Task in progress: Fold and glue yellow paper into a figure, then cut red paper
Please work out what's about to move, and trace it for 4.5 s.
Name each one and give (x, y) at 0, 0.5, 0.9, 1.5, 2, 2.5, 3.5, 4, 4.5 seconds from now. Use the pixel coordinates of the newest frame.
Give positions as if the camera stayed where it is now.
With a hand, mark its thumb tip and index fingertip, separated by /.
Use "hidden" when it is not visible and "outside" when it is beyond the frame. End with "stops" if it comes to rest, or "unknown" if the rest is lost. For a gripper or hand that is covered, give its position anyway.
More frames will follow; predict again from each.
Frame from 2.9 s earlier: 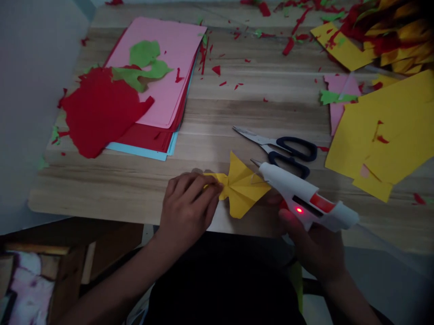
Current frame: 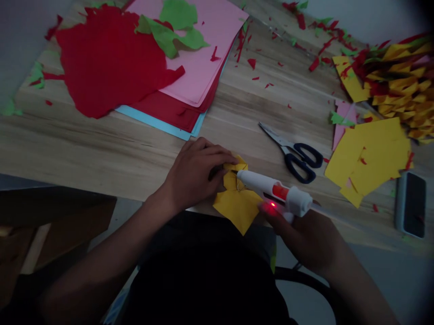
white hot glue gun: (275, 193) (284, 192) (287, 187) (272, 184) (300, 193) (315, 181) (296, 192) (274, 206) (323, 197)
left hand: (226, 169)/(238, 162) (226, 169)/(238, 162) (226, 169)/(237, 163) (226, 169)/(239, 162) (224, 169)/(235, 159) (228, 179)/(235, 173) (236, 160)/(233, 157) (227, 174)/(238, 166) (226, 177)/(230, 169)
right hand: (262, 203)/(265, 214) (268, 202)/(272, 208) (272, 198)/(274, 205) (258, 196)/(257, 199) (280, 203)/(277, 207) (294, 187)/(282, 189) (280, 199)/(271, 200) (268, 217)/(273, 227) (294, 212)/(287, 206)

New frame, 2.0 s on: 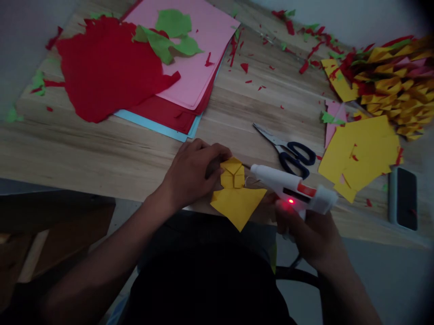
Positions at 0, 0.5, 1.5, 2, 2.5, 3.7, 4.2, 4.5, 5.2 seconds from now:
folded yellow paper figure: (237, 194) (236, 195) (231, 188) (228, 195) (238, 190) (222, 196) (226, 193) stops
white hot glue gun: (294, 190) (308, 177) (291, 189) (270, 203) (314, 191) (265, 185) (264, 183) (259, 182) (266, 182)
left hand: (221, 169)/(231, 159) (225, 178)/(231, 172) (232, 159)/(229, 156) (224, 173)/(234, 166) (223, 176)/(226, 169) (217, 174)/(214, 166) (218, 171)/(216, 167) stops
right hand: (275, 199)/(273, 204) (288, 183)/(277, 186) (275, 196)/(267, 198) (264, 213)/(269, 224) (287, 207)/(282, 202) (257, 197)/(249, 198) (256, 194)/(250, 193) (253, 192)/(249, 197) (256, 190)/(249, 192)

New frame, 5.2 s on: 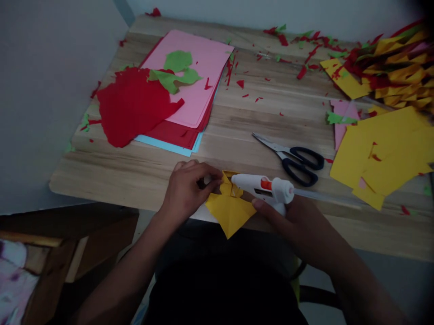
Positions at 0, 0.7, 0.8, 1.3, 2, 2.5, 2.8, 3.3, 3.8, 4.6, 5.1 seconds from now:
folded yellow paper figure: (229, 202) (230, 202) (231, 202) (236, 205) (247, 193) (244, 190) (244, 191) (241, 189) (240, 187) (243, 187) (247, 189)
white hot glue gun: (264, 190) (298, 202) (308, 198) (311, 204) (315, 217) (274, 204) (274, 195) (266, 188) (264, 186) (270, 194) (306, 197)
left hand: (220, 181)/(220, 178) (216, 186)/(227, 183) (215, 188)/(227, 184) (214, 191)/(227, 184) (226, 187)/(217, 181) (230, 184)/(224, 173) stops
right hand: (253, 199)/(251, 201) (281, 210)/(274, 212) (286, 206)/(278, 209) (293, 210)/(283, 210) (291, 228)/(285, 221) (262, 216)/(263, 221) (257, 207)/(267, 218) (249, 200)/(261, 207) (247, 198)/(260, 215) (252, 207)/(267, 220) (283, 209)/(283, 215)

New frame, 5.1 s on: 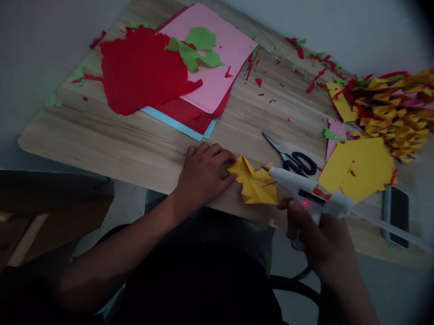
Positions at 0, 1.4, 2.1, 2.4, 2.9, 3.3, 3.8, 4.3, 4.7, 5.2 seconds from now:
folded yellow paper figure: (252, 181) (245, 186) (237, 191) (234, 193) (236, 195) (239, 193) (239, 192) (239, 192) (238, 190) (237, 186)
white hot glue gun: (309, 193) (299, 187) (282, 183) (275, 182) (276, 180) (277, 184) (283, 186) (285, 187) (324, 182) (316, 181)
left hand: (235, 174)/(233, 163) (229, 176)/(244, 173) (230, 174)/(235, 152) (231, 173)/(237, 148) (234, 173)/(241, 151) (235, 173)/(241, 149) (235, 173)/(241, 149) (234, 173)/(240, 151) (234, 173)/(244, 167) (239, 167)/(247, 153)
right hand: (289, 201)/(282, 208) (278, 196)/(270, 201) unknown

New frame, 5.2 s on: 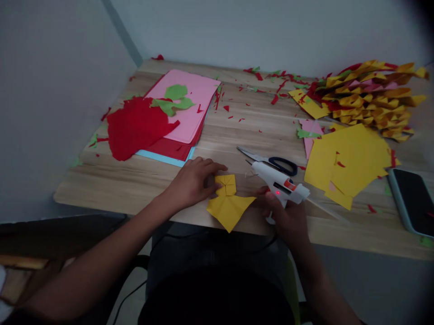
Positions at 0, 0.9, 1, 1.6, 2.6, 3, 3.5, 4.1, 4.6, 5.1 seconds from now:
folded yellow paper figure: (228, 200) (233, 192) (233, 192) (233, 192) (219, 191) (223, 191) (234, 183) (230, 189) (222, 191) (222, 191)
white hot glue gun: (280, 183) (59, 156) (55, 159) (56, 171) stops
left hand: (219, 183)/(225, 169) outside outside/(36, 209) (24, 208)/(41, 200) (214, 174)/(215, 169) (224, 179)/(220, 174) (236, 164)/(233, 170) (226, 158)/(227, 159) (199, 146)/(207, 149) (180, 150)/(188, 157)
right hand: (265, 191)/(260, 194) (59, 163)/(67, 162) (57, 166)/(77, 160) (68, 184)/(93, 159) (224, 179)/(226, 175) (228, 177)/(228, 172) (237, 166)/(236, 158) (241, 165)/(241, 157) stops

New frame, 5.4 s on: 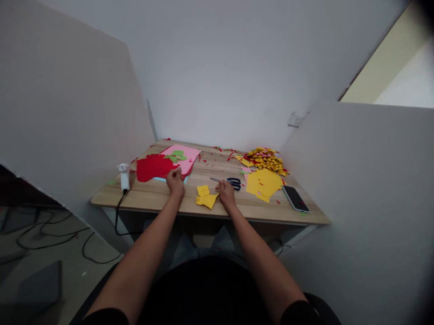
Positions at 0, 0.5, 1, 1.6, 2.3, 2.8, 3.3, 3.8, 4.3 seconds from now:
folded yellow paper figure: (206, 197) (206, 196) (208, 196) (209, 198) (209, 196) (210, 198) (210, 200) (210, 198) (206, 187)
left hand: (179, 167)/(181, 174) (206, 191)/(203, 188) (211, 187)/(208, 188) (210, 183)/(208, 187) (211, 185)/(207, 189) (213, 190)/(208, 192) (212, 189)/(210, 192) (212, 187)/(209, 189) (200, 176)/(199, 177)
right hand: (219, 179)/(216, 187) (211, 186)/(210, 185) (210, 185)/(211, 181) (210, 185)/(211, 182) (212, 184)/(212, 182) (212, 185)/(212, 182) (211, 185)/(212, 181) (212, 184)/(212, 181) (215, 181)/(215, 178)

